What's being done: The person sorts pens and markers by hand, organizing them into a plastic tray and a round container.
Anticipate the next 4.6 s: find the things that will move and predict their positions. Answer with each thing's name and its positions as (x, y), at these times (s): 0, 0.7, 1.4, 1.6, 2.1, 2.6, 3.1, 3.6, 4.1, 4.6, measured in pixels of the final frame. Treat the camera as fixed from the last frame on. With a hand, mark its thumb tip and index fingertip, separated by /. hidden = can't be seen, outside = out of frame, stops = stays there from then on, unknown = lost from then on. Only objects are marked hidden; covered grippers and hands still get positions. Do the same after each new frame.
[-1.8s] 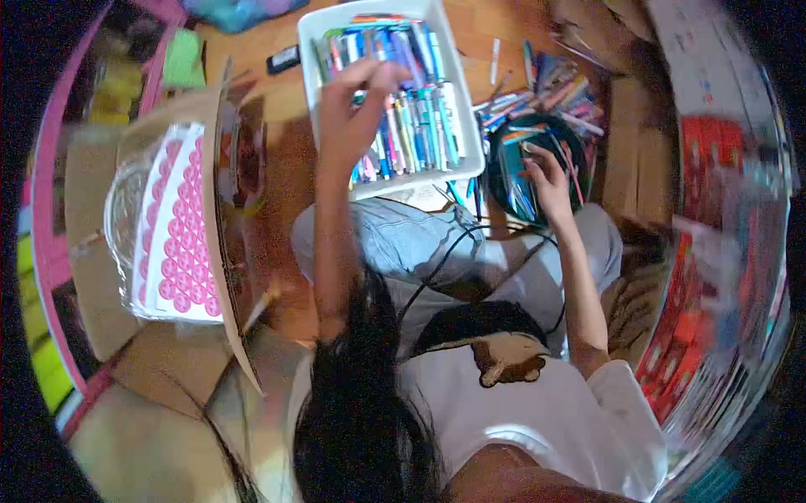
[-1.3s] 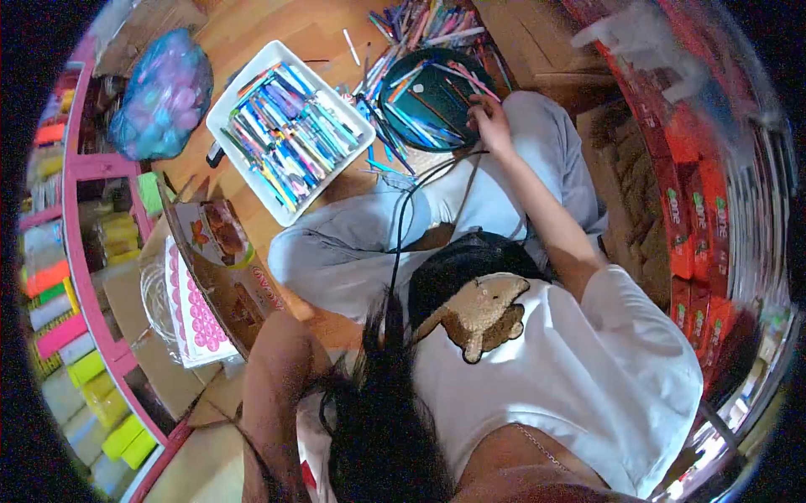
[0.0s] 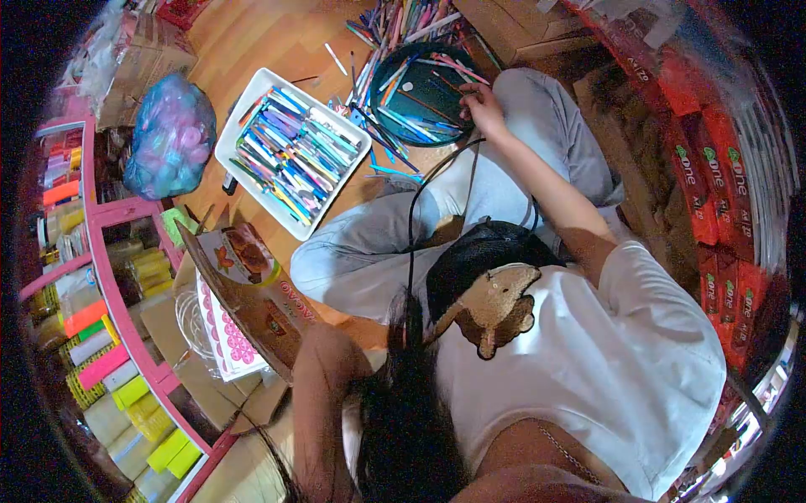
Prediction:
bunch of pink and white pens: hidden hidden (424, 9) (424, 11) outside (380, 119) (397, 131) (398, 131) (395, 140) (397, 138)
thick pink marker: hidden hidden hidden hidden hidden (366, 96) (372, 144) (335, 127) stops
thick white marker: hidden hidden hidden hidden hidden (396, 127) (411, 138) (412, 143) stops
left hand: (261, 481)/(257, 469) (221, 410)/(221, 404) (264, 150)/(269, 148) (271, 152)/(274, 146) (265, 153)/(267, 148) (377, 131)/(371, 134) (376, 148)/(376, 151) (338, 129)/(330, 131) (369, 121)/(369, 127) (316, 123)/(311, 128)
right hand: (465, 98)/(461, 89) (459, 64)/(457, 59) (406, 22)/(430, 11) (409, 22)/(429, 11) outside (364, 112)/(366, 115) (384, 123)/(386, 131) (383, 129)/(386, 134) (379, 136)/(380, 141) (381, 139)/(385, 143)

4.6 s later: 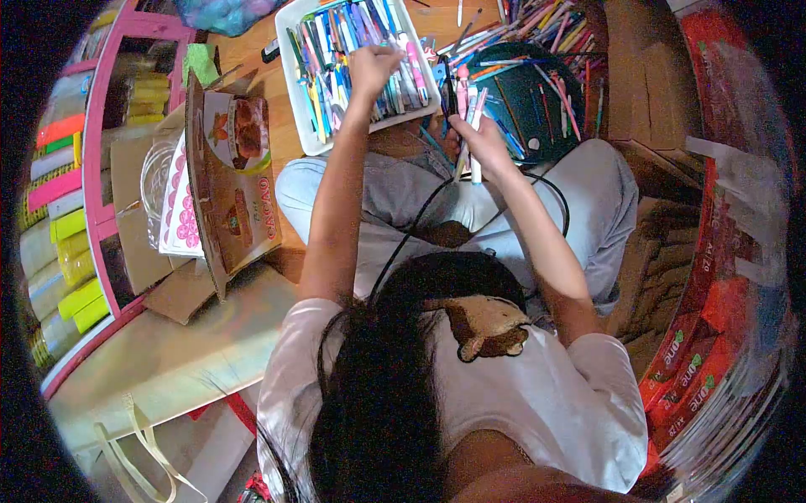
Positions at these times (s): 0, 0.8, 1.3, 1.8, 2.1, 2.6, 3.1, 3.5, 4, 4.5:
bunch of pink and white pens: (470, 128) (464, 136) (468, 132) (468, 133) (469, 134) (452, 142) (439, 112) (402, 103) (386, 102) hidden
thick white marker: (476, 143) (472, 148) (472, 147) (472, 145) (473, 146) (460, 151) (448, 113) (409, 107) (395, 107) (431, 69)
left hand: (401, 53)/(391, 53) (395, 43)/(400, 51) (399, 59)/(391, 58) (404, 65)/(393, 67) (407, 64)/(397, 68) (428, 104)/(431, 106) (373, 76)/(363, 68) (370, 69)/(363, 66) (377, 73)/(380, 77) (333, 70)/(338, 75)
right hand: (454, 117)/(454, 123) (443, 133)/(442, 136) (450, 122)/(446, 124) (451, 119)/(448, 120) (450, 118)/(446, 120) (435, 128)/(433, 131) (420, 92)/(432, 100) (388, 84)/(390, 88) (366, 85)/(372, 88) (405, 58)/(423, 59)

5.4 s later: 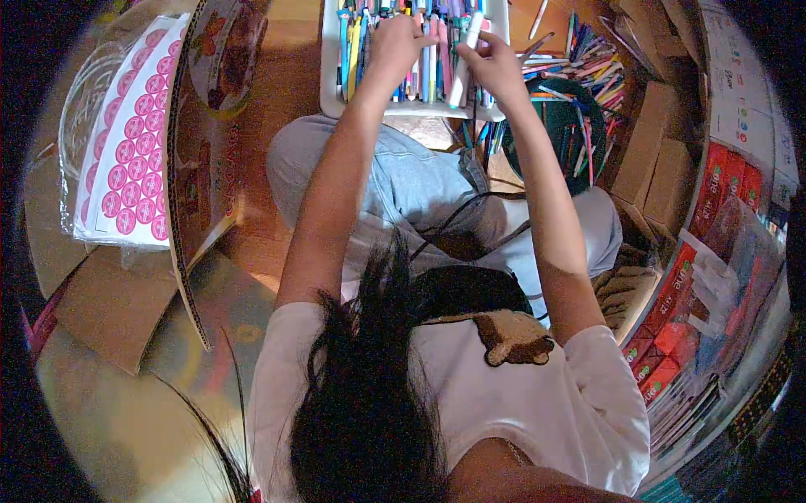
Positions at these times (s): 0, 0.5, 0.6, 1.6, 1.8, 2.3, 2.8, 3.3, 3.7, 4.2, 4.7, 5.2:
thick white marker: (465, 60) (438, 58) stops
bunch of blue and white pens: (523, 147) (523, 147) (523, 147) (523, 147) (523, 147) (524, 132) (536, 124) (543, 142) (530, 137) (529, 138) (513, 141) (515, 135)
left hand: (437, 41)/(414, 43) (440, 41)/(423, 37) (442, 42)/(423, 36) (435, 27)/(424, 24) (430, 11)/(420, 9) (434, 12)/(429, 11) (425, 13)/(419, 14) (552, 140)/(541, 132) (542, 123)/(521, 115) (421, 47)/(407, 31) (530, 129)/(518, 124) (438, 61)/(424, 55)
right hand: (455, 45)/(474, 35) (459, 57)/(484, 51) (479, 100)/(500, 96) (546, 106)/(551, 99) (573, 153)/(579, 153) (524, 158)/(545, 153) (531, 152)/(540, 152) (552, 161)/(542, 160) (540, 162)/(531, 163) (537, 158)/(529, 163) (524, 165)/(510, 163) (524, 158)/(512, 156)

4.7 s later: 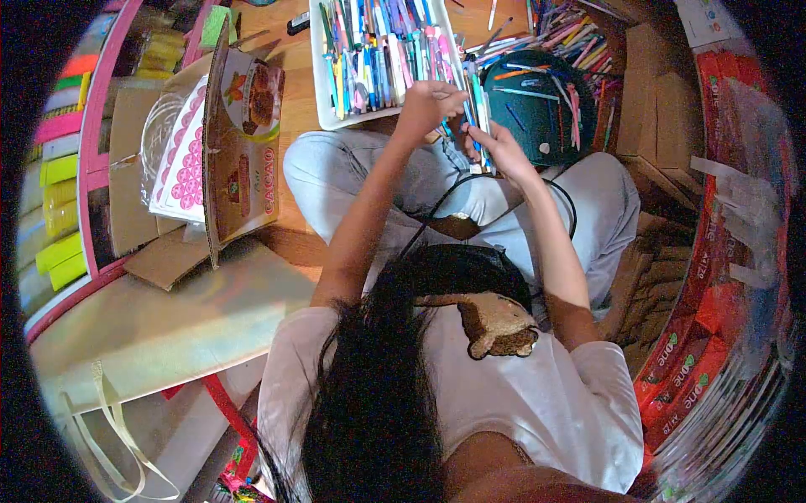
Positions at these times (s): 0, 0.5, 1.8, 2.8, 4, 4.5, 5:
bunch of blue and white pens: (477, 118) (485, 111) (491, 105) (483, 114) (475, 115) (477, 103) (410, 72)
left hand: (465, 95)/(462, 98) (394, 70)/(385, 69) (393, 68)/(384, 61) (471, 92)/(466, 94) (451, 104)/(448, 104) (364, 63)/(352, 69) (354, 68)/(346, 65)
right hand: (471, 129)/(463, 132) (476, 124)/(470, 128) (480, 117)/(478, 125) (474, 122)/(468, 130) (474, 121)/(466, 127) (490, 114)/(474, 121) (438, 79)/(440, 83)

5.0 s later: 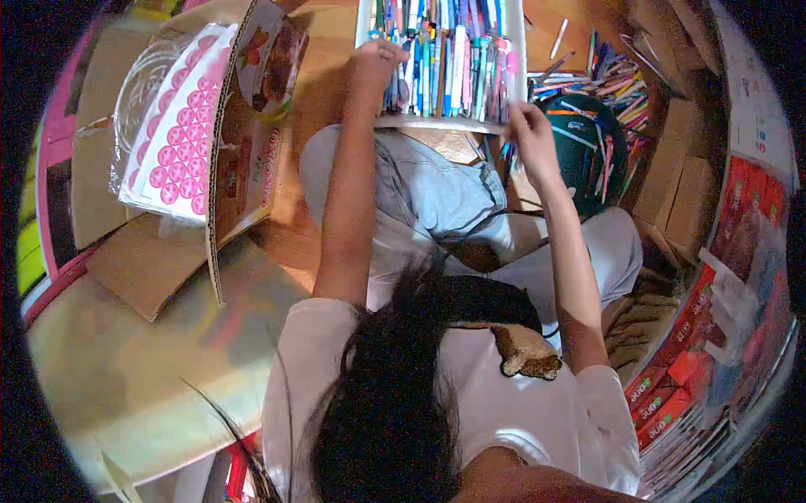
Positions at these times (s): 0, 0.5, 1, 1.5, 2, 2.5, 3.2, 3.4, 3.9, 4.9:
light blue and white pen: hidden hidden hidden hidden hidden (588, 140) (619, 139) (581, 129) (576, 138) (537, 101)
slim pink pen: hidden (601, 161) (601, 161) (599, 154) (597, 149) (592, 149) (612, 161) (577, 170) (569, 155) (525, 146)
green-capped pen: hidden hidden hidden hidden hidden hidden (568, 199) (537, 206) (516, 200) (505, 195)
left hand: (409, 59)/(398, 52) (402, 64)/(394, 51) (411, 67)/(399, 57) (413, 52)/(400, 54) (413, 44)/(404, 44) (414, 42)/(407, 43) (496, 74)/(505, 72) (572, 145)/(565, 143) (406, 38)/(393, 40) (536, 98)/(529, 86)
right hand: (511, 109)/(508, 111) (405, 71)/(424, 70) (548, 111)/(554, 121) (569, 136)/(603, 122) (584, 160)/(600, 159) (577, 163)/(587, 168) (611, 156)/(599, 163) (577, 156)/(561, 156) (561, 156)/(547, 169) (521, 143)/(515, 163)

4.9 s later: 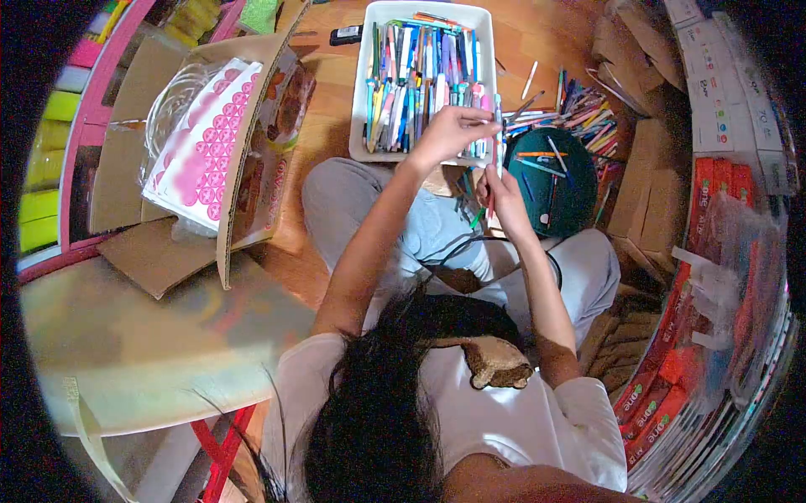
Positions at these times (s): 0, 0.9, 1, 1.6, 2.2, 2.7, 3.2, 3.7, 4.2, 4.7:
light blue and white pen: (499, 131) (398, 91) (394, 98) hidden hidden hidden hidden hidden hidden hidden
slim pink pen: (491, 170) (443, 86) (434, 94) (390, 118) (376, 119) stops
green-capped pen: (479, 216) (456, 108) (451, 108) (422, 107) (394, 106) (368, 121) (367, 114) (367, 114) (367, 114) hidden
bunch of orange and blue pens: (544, 161) (544, 161) (544, 161) (544, 161) (544, 161) (544, 161) (544, 161) (535, 161) (563, 146) (446, 69)
left hand: (496, 127)/(492, 120) (399, 76)/(392, 79) (398, 91)/(390, 92) (374, 72)/(367, 77) (382, 102)/(377, 102) (362, 79)/(361, 83) (376, 76)/(367, 85) (382, 75)/(376, 80) (381, 71)/(376, 77) (441, 66)/(446, 68)
right hand: (488, 167)/(484, 185) (436, 64)/(434, 71) (427, 79)/(434, 79) (383, 109)/(396, 110) (389, 60)/(385, 64) (373, 85)/(363, 73) (548, 165)/(559, 151) (541, 165)/(549, 153) (557, 158)/(564, 156) (443, 57)/(439, 68)

